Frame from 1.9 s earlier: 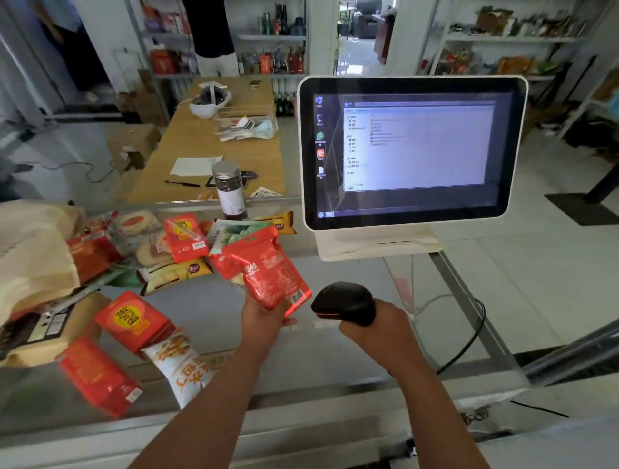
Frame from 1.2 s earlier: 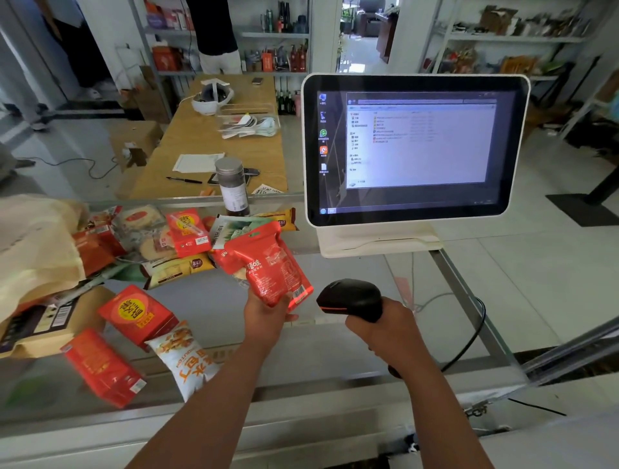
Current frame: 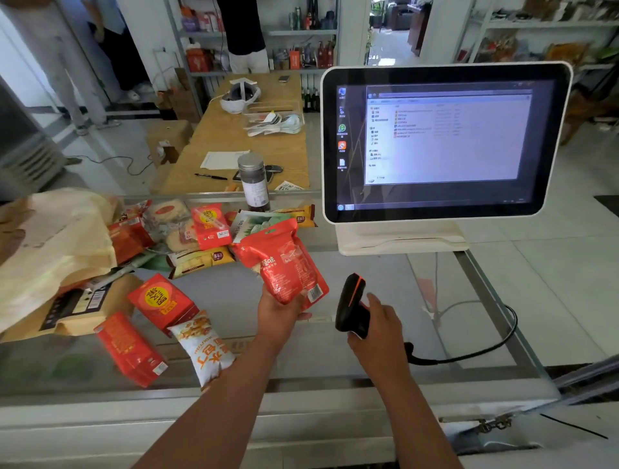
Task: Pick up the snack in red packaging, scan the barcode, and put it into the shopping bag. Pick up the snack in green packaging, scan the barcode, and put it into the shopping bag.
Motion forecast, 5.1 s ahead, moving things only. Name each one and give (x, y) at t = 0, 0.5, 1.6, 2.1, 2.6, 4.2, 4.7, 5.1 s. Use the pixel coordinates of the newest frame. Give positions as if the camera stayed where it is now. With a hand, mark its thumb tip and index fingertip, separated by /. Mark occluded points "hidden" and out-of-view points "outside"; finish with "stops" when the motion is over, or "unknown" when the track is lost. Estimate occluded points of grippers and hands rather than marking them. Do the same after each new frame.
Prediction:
red snack pouch with yellow dots: (285, 263) (216, 235) outside outside outside hidden outside hidden
pale yellow plastic shopping bag: (50, 250) (50, 250) outside outside outside (7, 232) outside (18, 245)
left hand: (305, 290)/(285, 273) (218, 278)/(204, 234) outside outside outside outside outside (151, 215)/(155, 225)
right hand: (350, 330)/(367, 292) (175, 264)/(193, 242) outside outside outside outside (47, 253)/(36, 269) (229, 256)/(249, 243)

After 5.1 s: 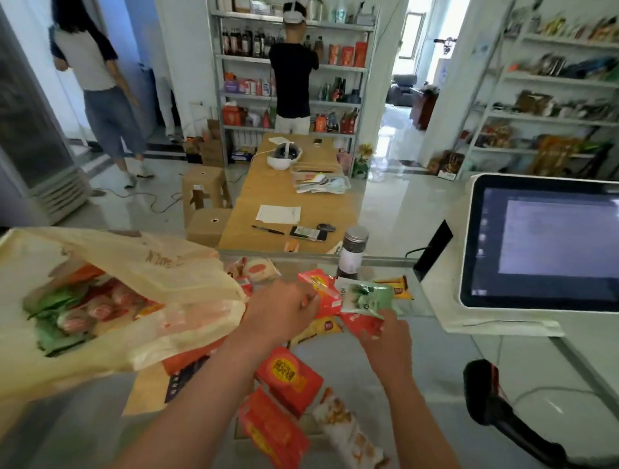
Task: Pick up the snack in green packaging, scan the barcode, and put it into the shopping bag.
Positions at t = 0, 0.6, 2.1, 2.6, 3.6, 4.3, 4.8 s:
green and white snack packet: (365, 298) (379, 285) (435, 316) (456, 351) (359, 322) (413, 311) (429, 338)
left hand: (318, 292)/(312, 300) (348, 305)/(343, 324) (417, 276)/(416, 280) (422, 290)/(420, 317) (348, 272)/(342, 284) (384, 244)/(357, 229) (450, 362)/(441, 342)
right hand: (355, 331)/(371, 317) (395, 299)/(393, 300) (490, 321)/(479, 321) (507, 331)/(503, 341) (372, 325)/(369, 305) (420, 326)/(415, 310) (501, 368)/(506, 346)

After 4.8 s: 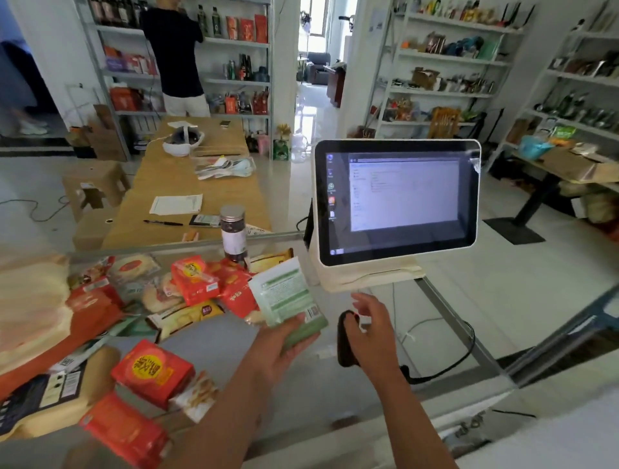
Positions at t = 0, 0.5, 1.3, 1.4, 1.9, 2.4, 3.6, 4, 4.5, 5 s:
black handheld barcode scanner: (348, 342) (357, 339) (372, 333) (374, 333) (376, 334) (378, 335) (381, 335) (382, 334) (382, 333) (372, 335)
green and white snack packet: (287, 301) (293, 313) (294, 317) stops
left hand: (306, 318)/(301, 302) (310, 324)/(306, 312) stops
right hand: (348, 314)/(350, 294) (359, 360)/(362, 341) (365, 350)/(378, 353) (366, 351)/(379, 352) (367, 351)/(381, 353) (369, 351)/(382, 352) (371, 351)/(383, 352) (371, 350)/(382, 350) (372, 350)/(383, 352) (362, 356)/(368, 338)

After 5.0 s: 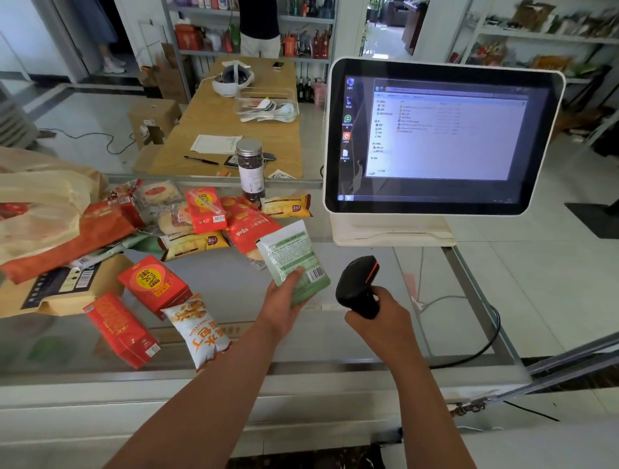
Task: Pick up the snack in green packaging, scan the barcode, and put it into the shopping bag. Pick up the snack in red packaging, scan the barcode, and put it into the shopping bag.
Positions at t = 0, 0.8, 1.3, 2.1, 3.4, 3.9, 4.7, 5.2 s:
black handheld barcode scanner: (359, 289) (344, 290) stops
green and white snack packet: (293, 261) (280, 249) (64, 226) outside hidden hidden hidden hidden
pale yellow plastic shopping bag: (45, 205) (45, 205) (45, 205) (40, 212) (55, 200) (42, 206) (18, 217) (18, 217)
left hand: (303, 269)/(302, 261) (292, 258)/(293, 248) (39, 244)/(79, 229) outside outside unknown
right hand: (349, 310)/(359, 294) (321, 287)/(344, 259) (51, 239)/(111, 235) outside unknown

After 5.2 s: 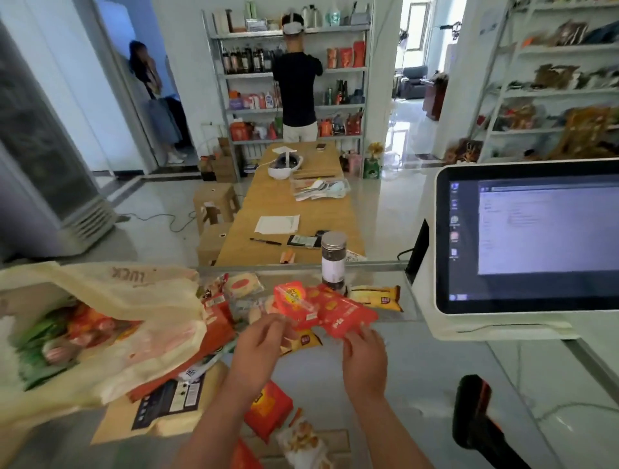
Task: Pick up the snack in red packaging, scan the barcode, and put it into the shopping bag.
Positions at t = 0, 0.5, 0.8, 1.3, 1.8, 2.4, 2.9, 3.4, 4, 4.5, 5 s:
black handheld barcode scanner: (476, 419) (476, 419) (476, 419) (476, 419) (476, 419) (476, 419) (476, 419) (486, 415) (495, 410) (505, 417) (510, 422)
red snack pouch with yellow dots: (342, 313) (338, 330) (312, 324) (289, 306) (317, 299) (376, 297) (381, 324) (370, 347) (380, 348) (377, 347) (373, 348)
left hand: (277, 318)/(295, 329) (316, 338)/(312, 329) (337, 382)/(338, 341) (294, 361)/(299, 329) (333, 343)/(328, 320) (403, 337)/(386, 316) (417, 366)/(391, 341) (405, 388)/(380, 361) (412, 388)/(387, 359) (411, 389)/(384, 360) (402, 383)/(377, 361)
right hand: (347, 344)/(344, 339) (356, 316)/(346, 310) (310, 273)/(294, 268) (287, 355)/(292, 348) (337, 342)/(333, 339) (410, 337)/(400, 336) (451, 395)/(477, 370) (485, 443)/(507, 386) (485, 429)/(491, 400) (494, 433)/(496, 402) (496, 433)/(500, 402)

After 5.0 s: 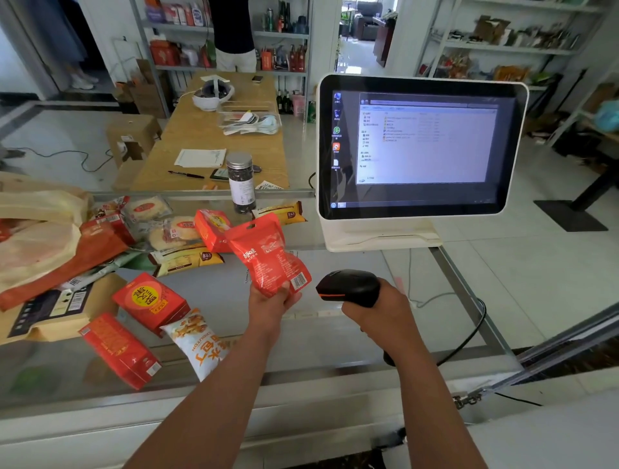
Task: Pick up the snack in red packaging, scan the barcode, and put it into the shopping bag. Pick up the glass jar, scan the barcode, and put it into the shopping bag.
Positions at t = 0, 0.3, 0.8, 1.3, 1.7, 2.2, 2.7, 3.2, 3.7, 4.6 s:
black handheld barcode scanner: (352, 289) (350, 290) (352, 289) (346, 293) (332, 295) (214, 316) hidden hidden hidden hidden
red snack pouch with yellow dots: (268, 255) (267, 256) (267, 257) (271, 257) (258, 241) (89, 219) outside outside outside hidden
pale yellow plastic shopping bag: (37, 230) (37, 230) (37, 230) (37, 230) (37, 230) (37, 230) outside (22, 241) (59, 230) (62, 225)
left hand: (289, 280)/(271, 266) (287, 279)/(269, 267) (286, 279)/(268, 267) (287, 282)/(272, 267) (277, 270)/(264, 255) (81, 281)/(87, 232) outside outside outside outside
right hand: (344, 301)/(353, 280) (343, 302)/(352, 283) (344, 301)/(353, 281) (341, 311)/(359, 270) (325, 312)/(348, 274) (52, 229)/(69, 211) outside outside (11, 205)/(1, 212) outside/(21, 182)

